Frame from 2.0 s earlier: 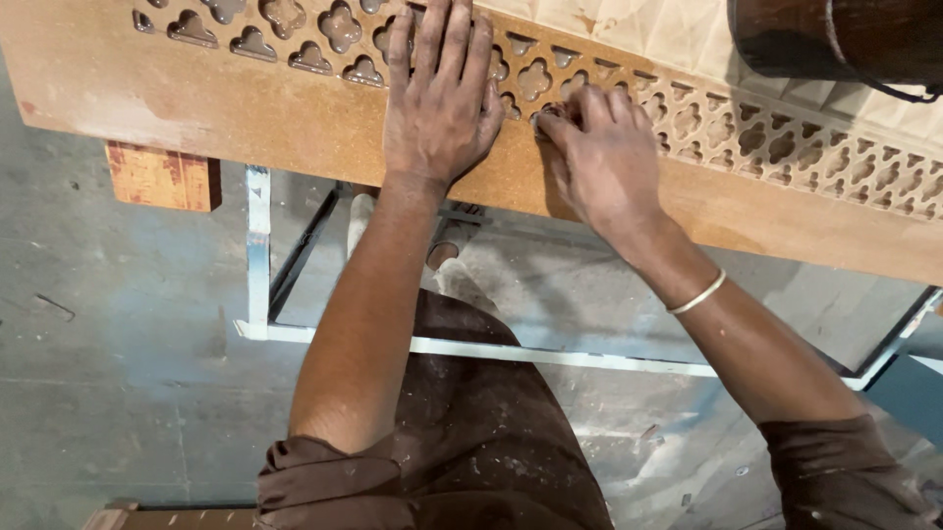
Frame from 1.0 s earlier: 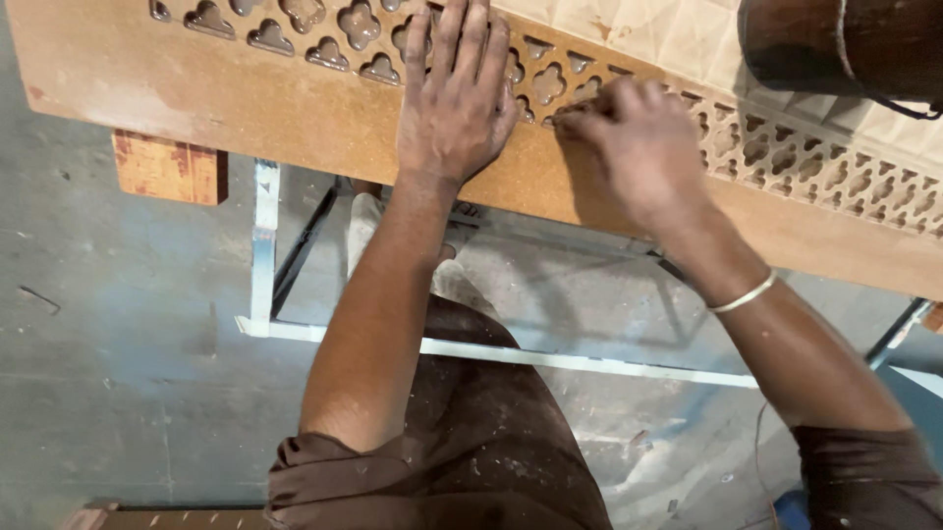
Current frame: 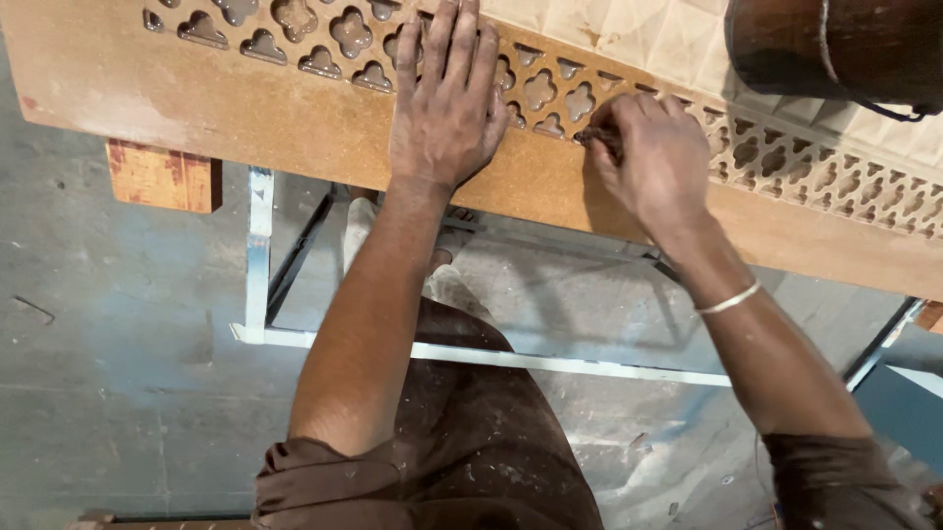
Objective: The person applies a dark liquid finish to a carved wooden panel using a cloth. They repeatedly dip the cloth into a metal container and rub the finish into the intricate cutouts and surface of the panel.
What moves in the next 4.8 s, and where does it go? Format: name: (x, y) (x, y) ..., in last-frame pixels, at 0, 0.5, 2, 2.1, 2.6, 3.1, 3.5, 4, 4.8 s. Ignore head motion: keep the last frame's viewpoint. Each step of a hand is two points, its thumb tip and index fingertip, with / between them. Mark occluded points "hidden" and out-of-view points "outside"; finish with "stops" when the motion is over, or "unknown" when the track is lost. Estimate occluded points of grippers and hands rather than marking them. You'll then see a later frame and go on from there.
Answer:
dark brown soaked cloth: (603, 140) (604, 144) (596, 153) (603, 151) (586, 143) (630, 114) (615, 122) (624, 107) (633, 121)
right hand: (598, 141)/(611, 122) (585, 139)/(593, 130) (608, 172)/(599, 134) (600, 178)/(595, 140) (601, 160)/(604, 131) (632, 146)/(619, 126) (615, 131)/(619, 111) (628, 123)/(641, 94) (651, 143)/(645, 110)

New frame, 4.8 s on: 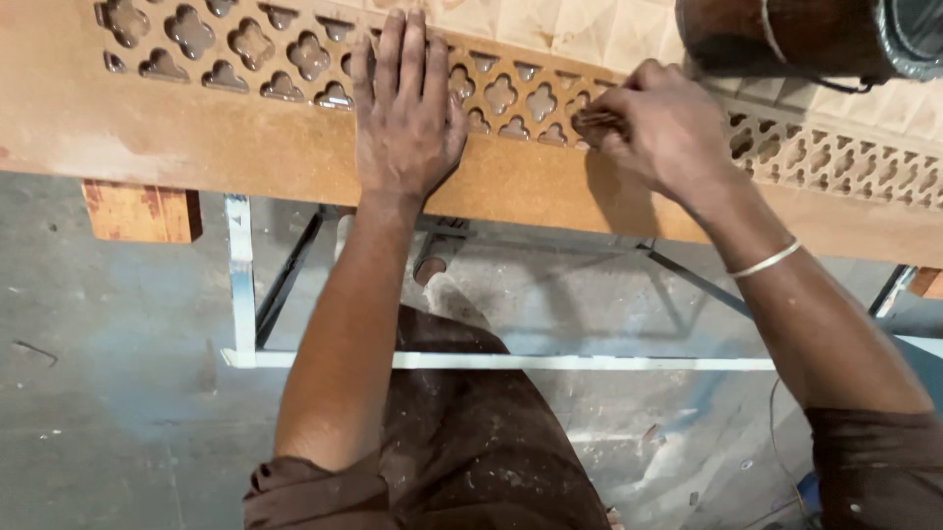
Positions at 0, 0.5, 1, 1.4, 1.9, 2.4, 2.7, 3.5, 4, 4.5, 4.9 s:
dark brown soaked cloth: (597, 122) (607, 96) (586, 90) (567, 92) (571, 103) (578, 110) (613, 115) (602, 104) (623, 111) (610, 110) (573, 104)
left hand: (452, 94)/(429, 35) (451, 103)/(431, 35) (454, 100)/(430, 45) (453, 101)/(430, 40) (451, 106)/(426, 35) (450, 106)/(431, 37) (450, 107)/(432, 42) (482, 135)/(485, 71) (552, 119)/(548, 63) (550, 126)/(541, 68) (529, 130)/(535, 59)
right hand: (616, 142)/(607, 110) (611, 107)/(595, 78) (577, 89)/(591, 79) (570, 80)/(584, 75) (575, 121)/(567, 89) (589, 123)/(571, 85) (623, 135)/(624, 99) (621, 84)/(622, 78) (618, 130)/(616, 94) (618, 119)/(619, 86) (576, 109)/(571, 83)

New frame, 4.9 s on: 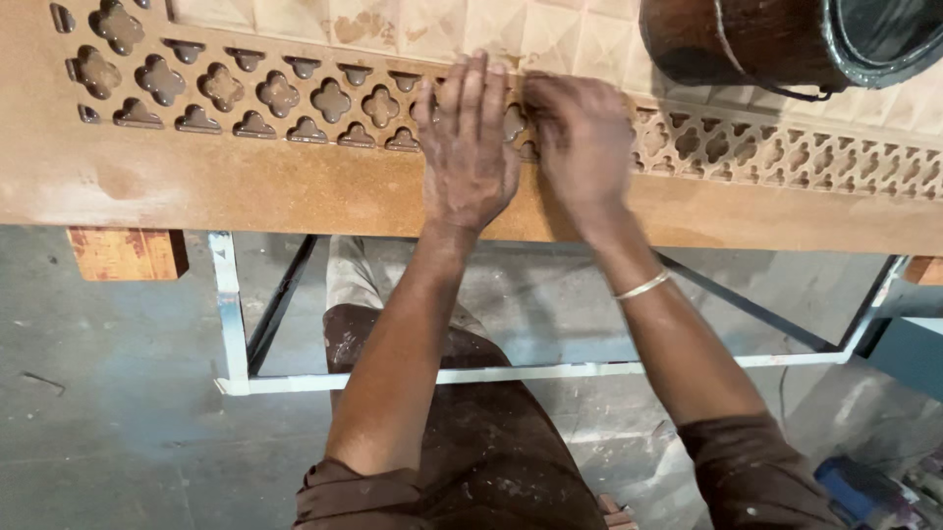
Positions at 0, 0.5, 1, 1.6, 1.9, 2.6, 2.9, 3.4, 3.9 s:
dark brown soaked cloth: (538, 106) (548, 86) (542, 100) outside outside outside (891, 136) (588, 129) (586, 119)
left hand: (497, 135)/(492, 66) (494, 132)/(475, 56) (495, 136)/(478, 56) (520, 138)/(519, 80) (520, 138)/(514, 76) (517, 137)/(508, 69) stops
right hand: (541, 111)/(533, 85) (560, 133)/(561, 81) (554, 145)/(537, 93) (875, 104)/(881, 83) outside outside/(924, 14) (916, 101)/(899, 97) (587, 164)/(576, 125) (576, 146)/(571, 115)

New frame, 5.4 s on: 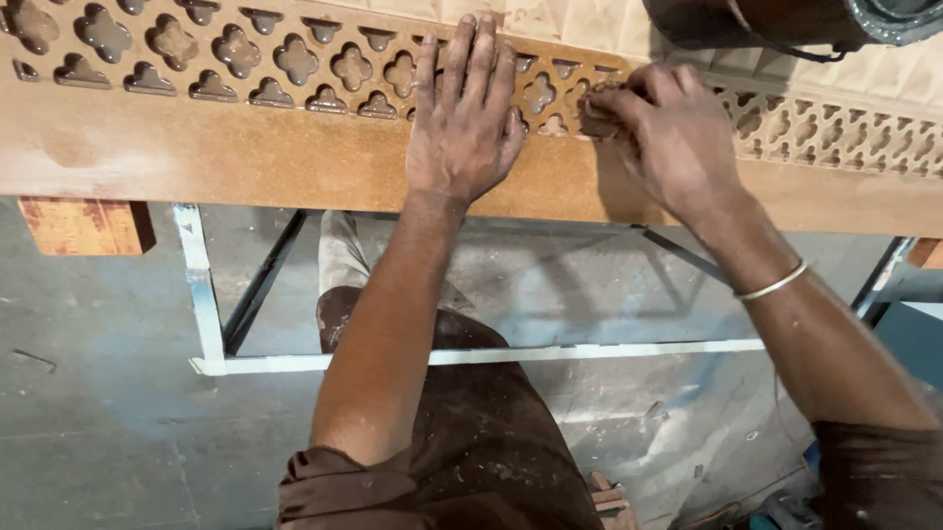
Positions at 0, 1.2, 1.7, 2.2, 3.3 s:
dark brown soaked cloth: (603, 112) (569, 126) (565, 128) (622, 130) (611, 137)
right hand: (615, 153)/(593, 112) (555, 150)/(554, 131) (556, 151)/(556, 129) (620, 150)/(610, 108) (598, 160)/(596, 133)

